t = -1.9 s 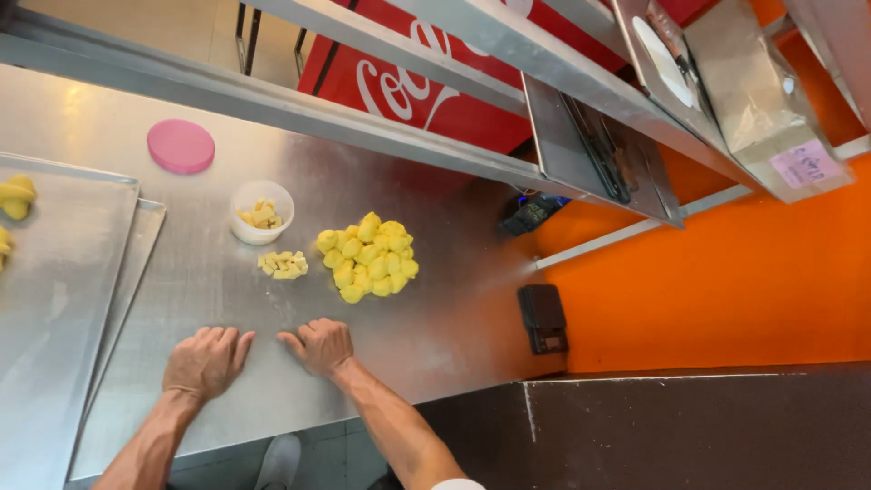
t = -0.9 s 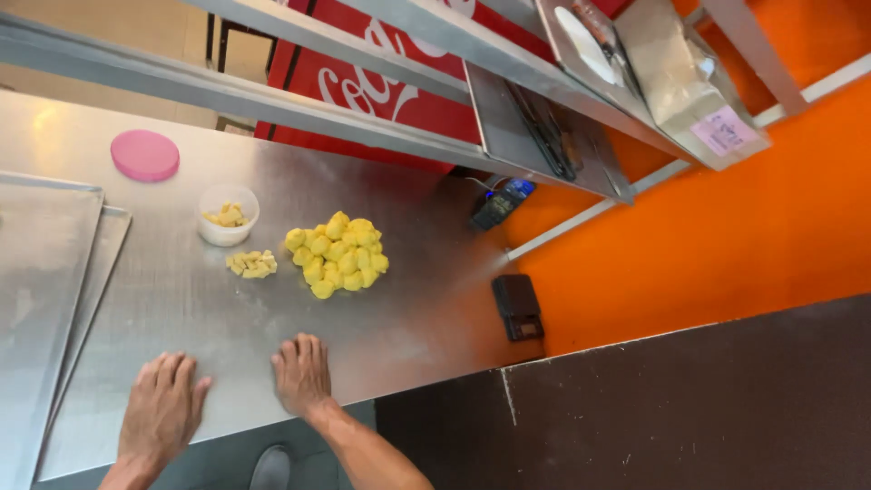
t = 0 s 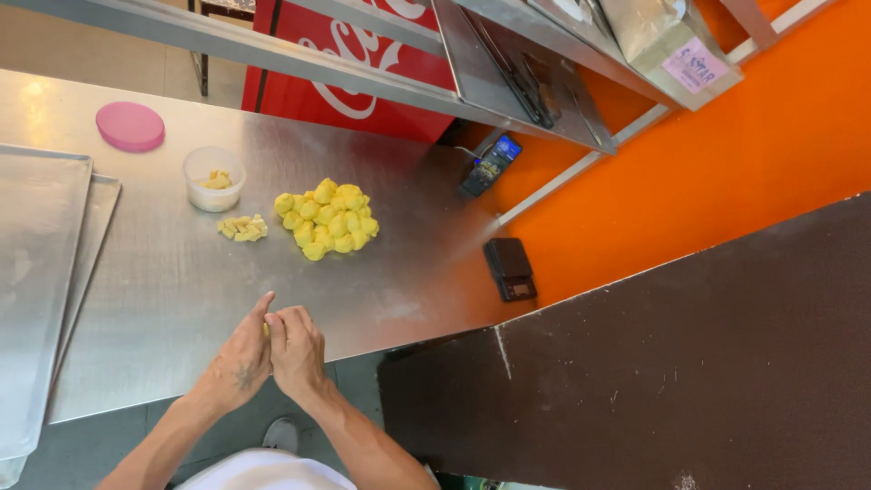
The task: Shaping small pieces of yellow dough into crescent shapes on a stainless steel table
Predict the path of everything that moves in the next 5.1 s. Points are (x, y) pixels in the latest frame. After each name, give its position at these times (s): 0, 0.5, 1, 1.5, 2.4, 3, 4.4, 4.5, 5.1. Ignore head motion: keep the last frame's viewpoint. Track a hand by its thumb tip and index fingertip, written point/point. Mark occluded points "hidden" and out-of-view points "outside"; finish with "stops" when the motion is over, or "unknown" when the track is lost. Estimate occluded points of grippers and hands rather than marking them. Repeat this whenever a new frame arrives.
yellow dough piece: hidden (302, 326) hidden hidden (209, 303) (219, 332) (203, 328) (196, 317) (192, 285)
yellow dough piece: hidden (317, 292) (312, 314) (294, 314) (261, 314) (277, 337) (279, 327) (279, 315) (275, 305)
left hand: (273, 341)/(271, 297) (300, 345)/(297, 357) (259, 339)/(237, 368) (222, 380)/(207, 335) (223, 266)/(197, 233) (221, 320)/(217, 282) (200, 293)/(191, 269) (190, 282)/(183, 256) (197, 289)/(190, 266)
right hand: (274, 316)/(272, 324) (291, 284)/(316, 305) (290, 309)/(294, 323) (265, 362)/(277, 323) (241, 285)/(244, 259) (264, 336)/(258, 303) (274, 315)/(265, 286) (269, 298)/(262, 273) (275, 307)/(274, 282)

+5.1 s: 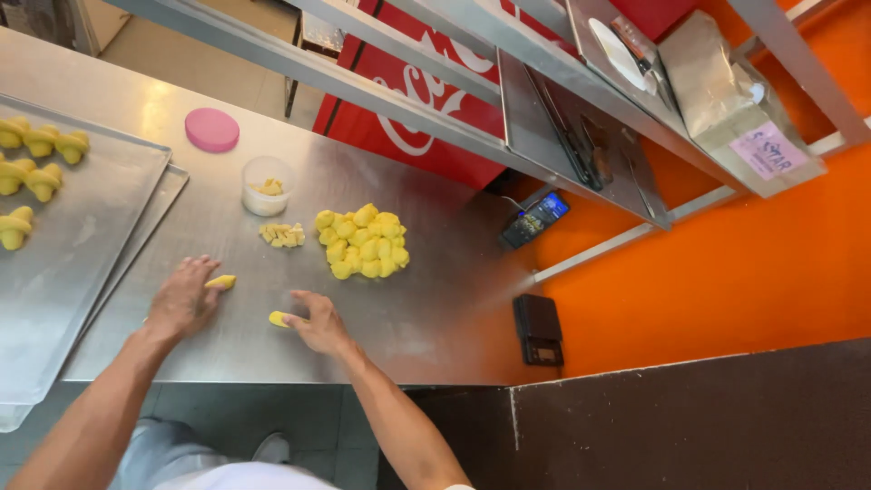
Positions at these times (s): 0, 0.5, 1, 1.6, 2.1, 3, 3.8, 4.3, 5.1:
yellow dough piece: (212, 284) (208, 303) (208, 304) (210, 302) (203, 308) (204, 299) stops
left hand: (216, 289)/(215, 266) (227, 292)/(232, 262) (222, 286)/(220, 283) (229, 277)/(224, 266) (258, 284)/(252, 257) (196, 334)/(185, 331) (193, 403)/(188, 362) (232, 259)/(237, 248) (214, 268)/(214, 255)
right hand: (282, 322)/(287, 297) (282, 307)/(289, 293) (291, 308)/(294, 301) (248, 270)/(263, 259) (258, 269)/(269, 261) (278, 351)/(290, 359) (287, 349)/(306, 362) (263, 239)/(271, 241) (299, 309)/(296, 301)

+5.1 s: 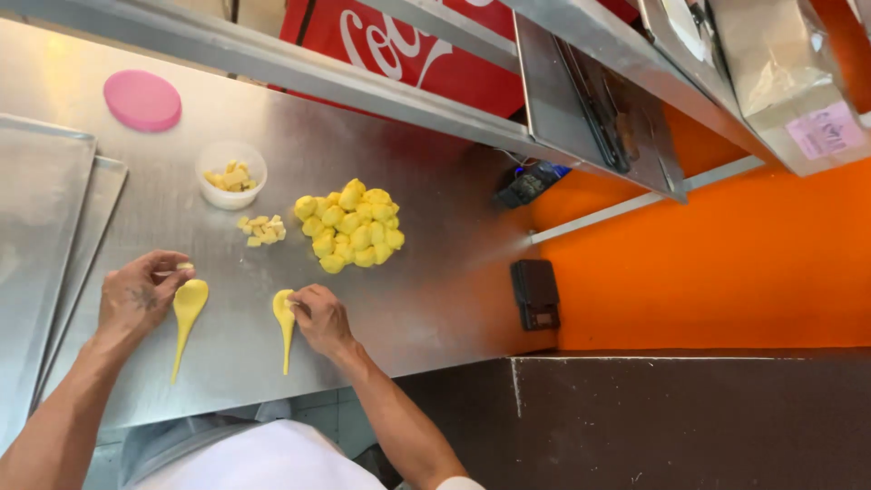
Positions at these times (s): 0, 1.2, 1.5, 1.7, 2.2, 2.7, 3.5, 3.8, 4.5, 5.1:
yellow dough piece: (186, 313) (172, 337) (185, 345) (188, 319) (185, 335) (184, 335) (189, 326) (192, 312) (176, 361) (180, 389)
yellow dough piece: (284, 320) (276, 322) (282, 351) (282, 320) (283, 335) (285, 333) (276, 325) (283, 320) stops
left hand: (189, 274)/(187, 259) (226, 276)/(201, 283) (238, 269)/(223, 269) (240, 248)/(219, 258) (241, 261)/(220, 271) (245, 263)/(224, 272) (231, 251)/(220, 260) (193, 292)/(201, 269) (172, 404)/(156, 386) (196, 396)/(189, 354)
right hand: (294, 309)/(291, 301) (278, 288)/(278, 298) (246, 279)/(249, 274) (242, 255)/(263, 268) (243, 260)/(259, 277) (247, 263)/(260, 276) (252, 265)/(263, 275) (326, 307)/(320, 311) (337, 343)/(326, 348) (329, 295)/(328, 303)

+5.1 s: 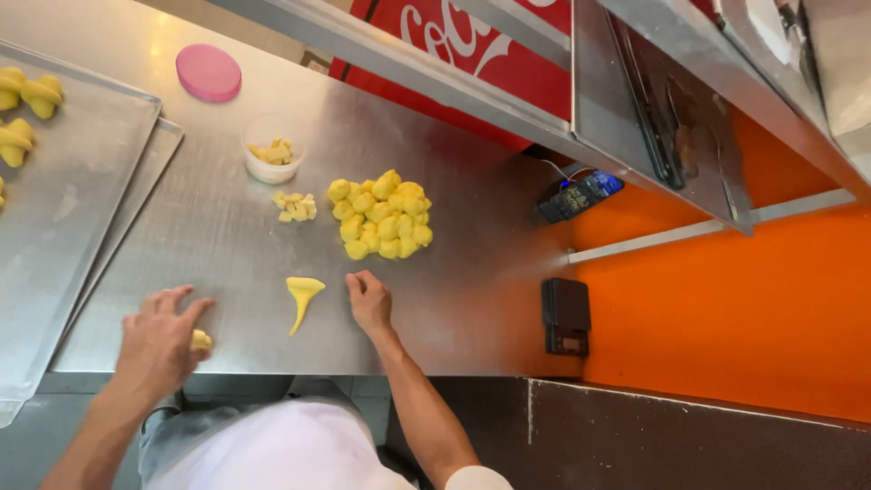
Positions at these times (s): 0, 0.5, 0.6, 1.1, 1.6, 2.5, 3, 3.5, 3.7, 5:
yellow dough piece: (196, 339) (186, 320) (186, 320) (186, 320) (186, 320) (186, 320) (183, 355) (266, 323) (270, 320) (254, 326)
yellow dough piece: (302, 295) (301, 277) (298, 282) (294, 290) (298, 301) (277, 346) (261, 356) (289, 330) (287, 324) hidden
left hand: (208, 347)/(209, 305) (294, 325)/(296, 321) (292, 332)/(294, 328) (270, 369)/(288, 339) (292, 339)/(287, 329) (233, 403)/(235, 397) (172, 369)/(186, 347) (266, 332)/(263, 311) (275, 330)/(271, 312) (350, 273)/(357, 267)
right hand: (349, 272)/(348, 280) (300, 280)/(311, 267) (306, 264)/(314, 261) (294, 292)/(308, 264) (298, 310)/(303, 287) (287, 364)/(292, 352) (260, 363)/(282, 344) (297, 328)/(302, 314) (291, 321)/(300, 309) (370, 234)/(375, 220)

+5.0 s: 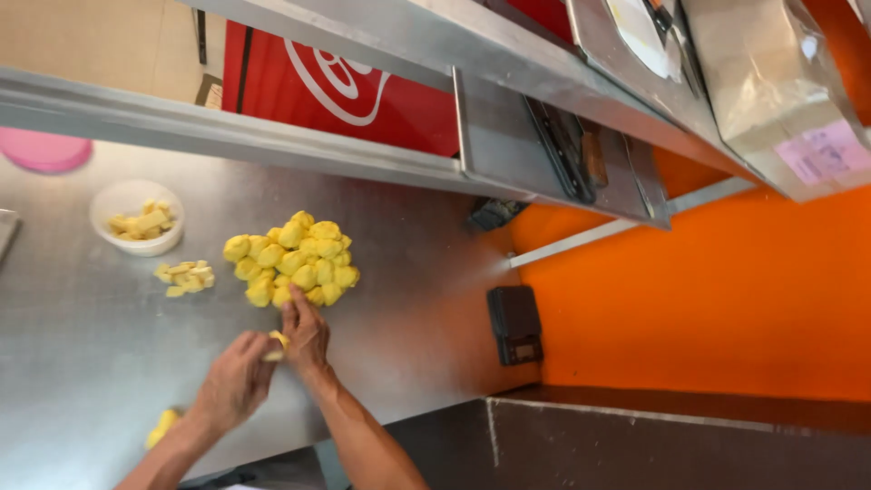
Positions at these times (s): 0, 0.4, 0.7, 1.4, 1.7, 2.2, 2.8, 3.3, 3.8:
yellow dough piece: (274, 354) (75, 437) (73, 411) (72, 442) (72, 456) (95, 433) (119, 409) (104, 395) (101, 444)
yellow dough piece: (280, 338) (256, 363) (259, 401) hidden hidden hidden hidden (250, 409) (258, 434)
left hand: (265, 355)/(272, 346) (88, 449)/(94, 415) (59, 426)/(79, 415) (136, 399)/(103, 415) (104, 423)/(77, 390) (123, 390)/(92, 341) (125, 385)/(106, 336) (117, 343)/(95, 303) (99, 411)/(94, 362)
right hand: (285, 302)/(290, 283) (248, 370)/(265, 365) (248, 397)/(272, 391) (218, 399)/(252, 411) (219, 409)/(246, 371) (210, 420)/(248, 365) (221, 403)/(251, 356) (244, 378)/(261, 342) (251, 413)/(268, 368)

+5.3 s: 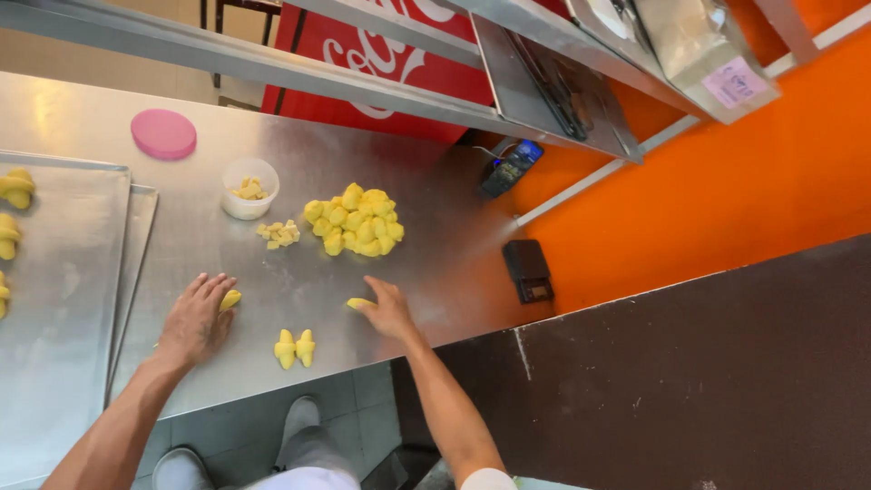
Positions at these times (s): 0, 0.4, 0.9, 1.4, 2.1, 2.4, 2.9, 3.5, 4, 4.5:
yellow dough piece: (226, 302) (227, 325) (221, 322) (227, 322) (220, 307) (224, 316) (233, 307) (227, 313) (236, 314) (227, 318)
yellow dough piece: (359, 305) (355, 309) (338, 307) (337, 306) (332, 304) (334, 301) (337, 300) (334, 305) (348, 310) (345, 353)
left hand: (225, 310)/(228, 282) (241, 301)/(227, 280) (207, 298)/(216, 298) (212, 310)/(225, 308) (267, 279)/(252, 255) (260, 270)/(245, 250) (244, 344)/(216, 343) (229, 362)/(217, 353) (250, 393)/(227, 363) (230, 408)/(231, 398)
right hand: (358, 304)/(362, 278) (339, 300)/(342, 284) (337, 288)/(335, 287) (301, 261)/(309, 248) (289, 272)/(292, 255) (306, 256)/(306, 254) (337, 336)/(353, 334) (329, 348)/(355, 340) (352, 385)/(352, 358) (297, 298)/(297, 289)

